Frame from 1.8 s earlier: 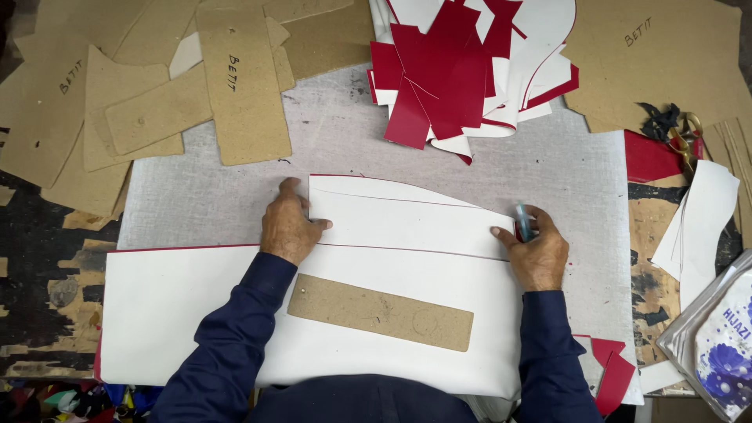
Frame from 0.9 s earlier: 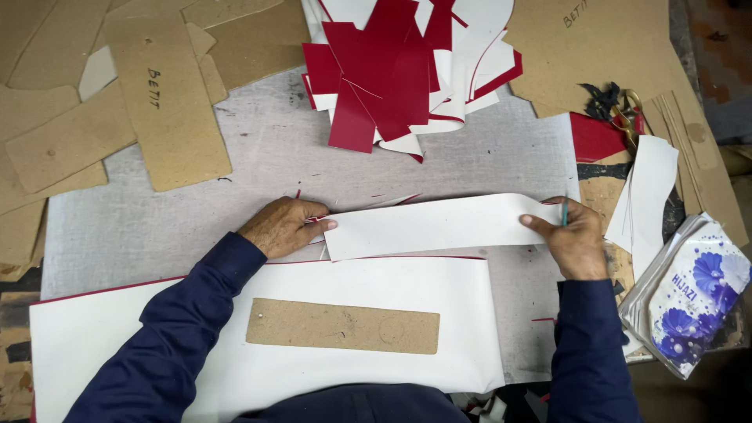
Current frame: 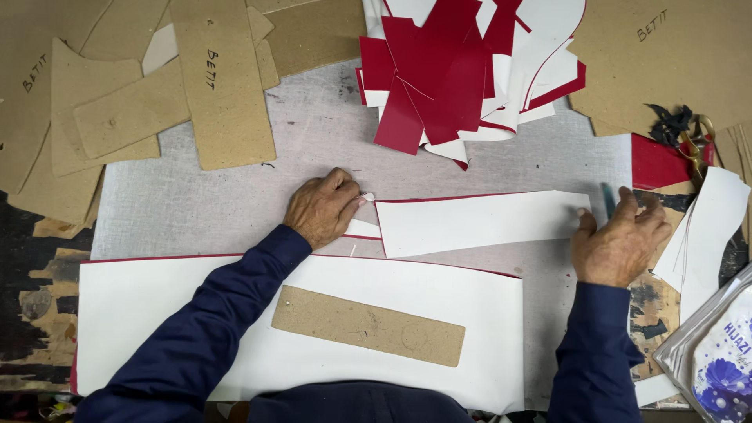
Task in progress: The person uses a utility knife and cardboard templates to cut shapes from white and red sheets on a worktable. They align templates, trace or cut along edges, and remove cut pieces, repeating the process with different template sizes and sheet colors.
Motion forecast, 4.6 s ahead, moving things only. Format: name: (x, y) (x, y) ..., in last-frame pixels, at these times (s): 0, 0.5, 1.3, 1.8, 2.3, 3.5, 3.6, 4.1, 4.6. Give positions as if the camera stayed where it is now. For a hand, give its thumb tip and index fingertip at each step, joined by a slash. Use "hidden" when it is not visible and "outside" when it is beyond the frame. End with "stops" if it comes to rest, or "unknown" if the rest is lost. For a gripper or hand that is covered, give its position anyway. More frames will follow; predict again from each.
teal utility knife: (609, 200) (427, 260) (397, 233) (525, 221) (517, 218) (555, 198) (557, 201) (597, 229) (485, 317)
short white strip with red backing: (482, 222) (482, 222) (480, 221) (467, 221) (454, 222) (459, 29) (456, 49) stops
thin tapered white and red offcut: (362, 226) (360, 224) (350, 223) (314, 206) (314, 206) (314, 206) (314, 206) (366, 223) (432, 281)
small white and red end piece: hidden hidden hidden (563, 213) (563, 213) (537, 222) (537, 225) (570, 216) (467, 283)
left hand: (363, 202)/(354, 198) (356, 204)/(352, 201) (340, 196)/(337, 183) (501, 225)/(503, 203) (501, 228)/(501, 203) (454, 4)/outside (399, 76)/(379, 40) (333, 233)/(335, 215) (392, 312)/(385, 269)
right hand: (579, 216)/(601, 198) (433, 235)/(413, 232) (404, 243)/(401, 214) (515, 221)/(522, 200) (513, 222)/(516, 203) (521, 213)/(558, 199) (523, 212)/(560, 201) (570, 224)/(584, 235) (451, 309)/(453, 304)

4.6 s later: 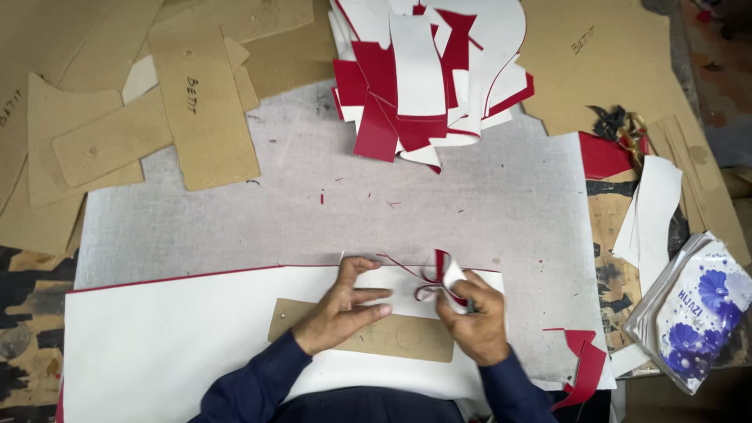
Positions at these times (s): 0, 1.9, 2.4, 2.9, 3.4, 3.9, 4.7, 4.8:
teal utility knife: (469, 305) (538, 379) (677, 223) (658, 203) (464, 338) (487, 254) (478, 282) (476, 276)
large folded white sheet with red backing: (253, 335) (381, 314) (285, 330) stops
stack of curved red and white pieces: (650, 217) (650, 217) (657, 208) (655, 182) (407, 281) (426, 279) (421, 293) (426, 297)
right hand: (437, 302)/(438, 297) (536, 361)/(541, 369) (645, 215)/(693, 224) (648, 201)/(671, 195) (446, 336)/(462, 312) (479, 254)/(490, 253) (458, 278)/(475, 272) (448, 282)/(483, 267)

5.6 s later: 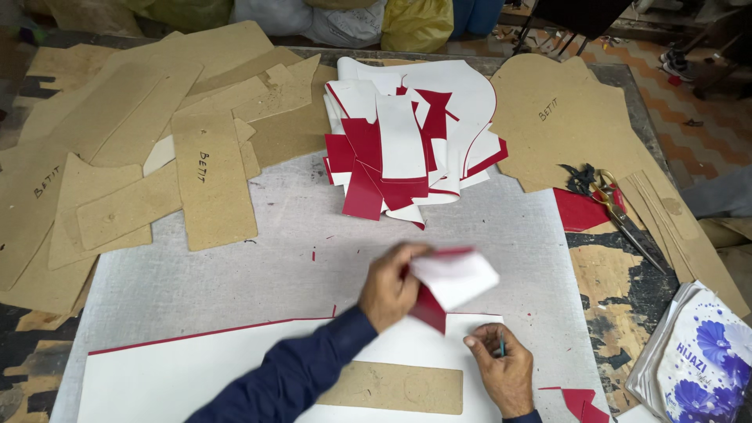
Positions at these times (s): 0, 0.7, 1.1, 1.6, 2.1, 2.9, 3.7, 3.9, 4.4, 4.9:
teal utility knife: (502, 348) (465, 413) (499, 367) (497, 366) (515, 371) (530, 379) (530, 379) (530, 379) (587, 354) (508, 387)
short cardboard template: (388, 388) (384, 380) (424, 347) (422, 347) (434, 347) (412, 262) stops
long cardboard template: (681, 229) (681, 229) (681, 229) (681, 229) (681, 229) (703, 225) (432, 262) (319, 367) (336, 344) (317, 350)
stack of curved red and white pieces: (447, 282) (397, 138) stops
left hand: (416, 264)/(429, 249) (332, 419)/(347, 365) (388, 379)/(390, 346) (383, 377)/(387, 344) (407, 362)/(414, 317) (383, 330)/(384, 307) (291, 394)/(260, 357) (288, 402)/(261, 376) (168, 372)/(140, 347) (143, 335)/(137, 311)
right hand: (466, 338)/(475, 336) (456, 417)/(453, 379) (506, 367)/(497, 336) (507, 368)/(502, 335) (499, 371)/(519, 331) (709, 252)/outside (609, 349)/(612, 348) (460, 370)/(457, 363) (590, 377)/(596, 366) (492, 390)/(517, 361)

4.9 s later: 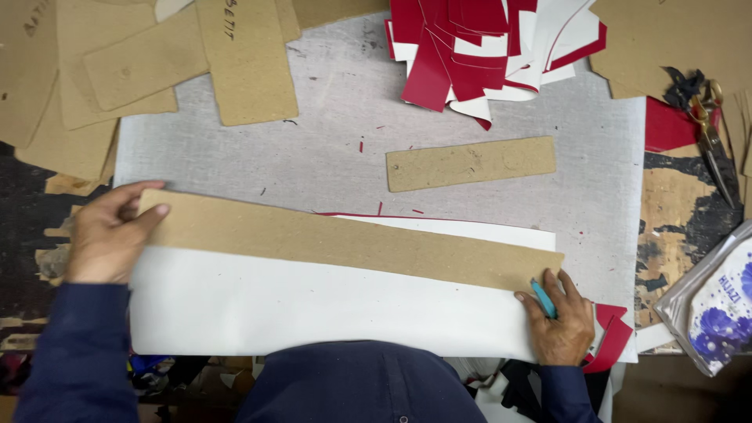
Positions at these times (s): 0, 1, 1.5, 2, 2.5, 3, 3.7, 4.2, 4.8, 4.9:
teal utility knife: (543, 297) (529, 277) (529, 277) (524, 279) (528, 278) (530, 281) (528, 277) (433, 182) (107, 226) (108, 226)
long cardboard template: (350, 243) (380, 247) (389, 244) (389, 247) (391, 246) (340, 251) (348, 247) (349, 245) (342, 242) (348, 244)
large folded white sheet with red backing: (335, 300) (335, 300) (355, 300) (359, 301) (364, 297) (340, 304) stops
left hand: (170, 210)/(160, 185) (173, 280)/(167, 235) (131, 247)/(136, 219) (137, 236)/(134, 227) (138, 218)/(135, 216) (183, 273)/(170, 222) (185, 269)/(195, 238) (274, 254)/(198, 222) (259, 245)/(183, 222) (260, 247)/(186, 222)
right hand: (518, 297)/(550, 275) (512, 266)/(546, 238) (511, 265)/(538, 237) (505, 266)/(535, 237) (503, 265)/(534, 234) (500, 280)/(538, 250) (503, 279)/(541, 247) (450, 182)/(437, 172) (156, 211)/(145, 205) (160, 216)/(147, 208)

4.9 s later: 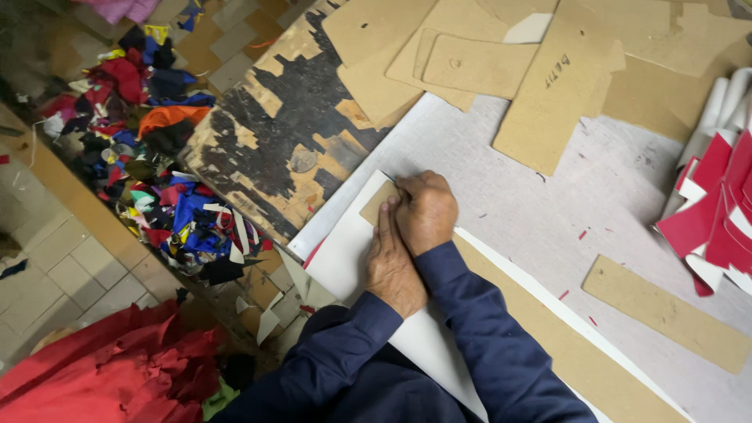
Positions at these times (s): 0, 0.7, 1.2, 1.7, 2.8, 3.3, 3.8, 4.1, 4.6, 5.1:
teal utility knife: (396, 186) (566, 327) outside outside outside outside (370, 237) (348, 220) (368, 229) (382, 243)
long cardboard template: (529, 320) (507, 312) (483, 302) (470, 293) (512, 321) (516, 318) (521, 329) (527, 325) (518, 328) (521, 337)
left hand: (439, 262)/(406, 205) (490, 315)/(508, 290) (525, 350)/(547, 329) (387, 263)/(379, 217) (396, 259)/(386, 215) (381, 242)/(387, 214) (407, 221)/(415, 220) (422, 233)/(409, 226) (422, 232)/(418, 230) (421, 232)/(418, 231)
right hand: (400, 190)/(398, 178) (575, 344)/(568, 325) outside outside outside outside (377, 250)/(369, 233) (358, 237)/(349, 211) (375, 244)/(366, 225) (387, 262)/(383, 237)

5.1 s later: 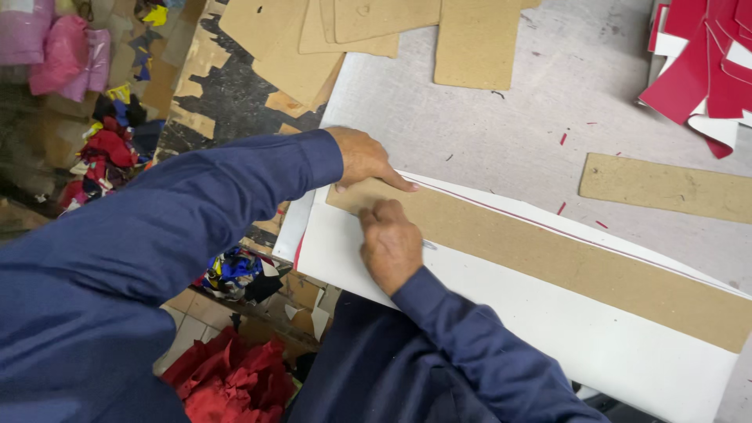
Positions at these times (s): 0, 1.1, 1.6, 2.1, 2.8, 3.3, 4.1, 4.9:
teal utility knife: (364, 219) outside outside outside outside outside (581, 257) (592, 255)
long cardboard template: (541, 261) (456, 231) (472, 230) (472, 137) stops
long white strip with red backing: hidden hidden hidden (577, 279) (503, 242) (610, 253) (668, 274) (651, 268)
left hand: (398, 195)/(399, 193) (485, 238)/(549, 246) (507, 279)/(537, 222) (607, 274)/(626, 253) (634, 313)/(660, 290) (422, 234)/(411, 187) (554, 244)/(556, 231) (554, 248)/(576, 232)
right hand: (375, 236)/(363, 213) outside (727, 341)/outside outside (737, 324)/outside outside (571, 268)/(589, 245) (587, 253)/(602, 230)

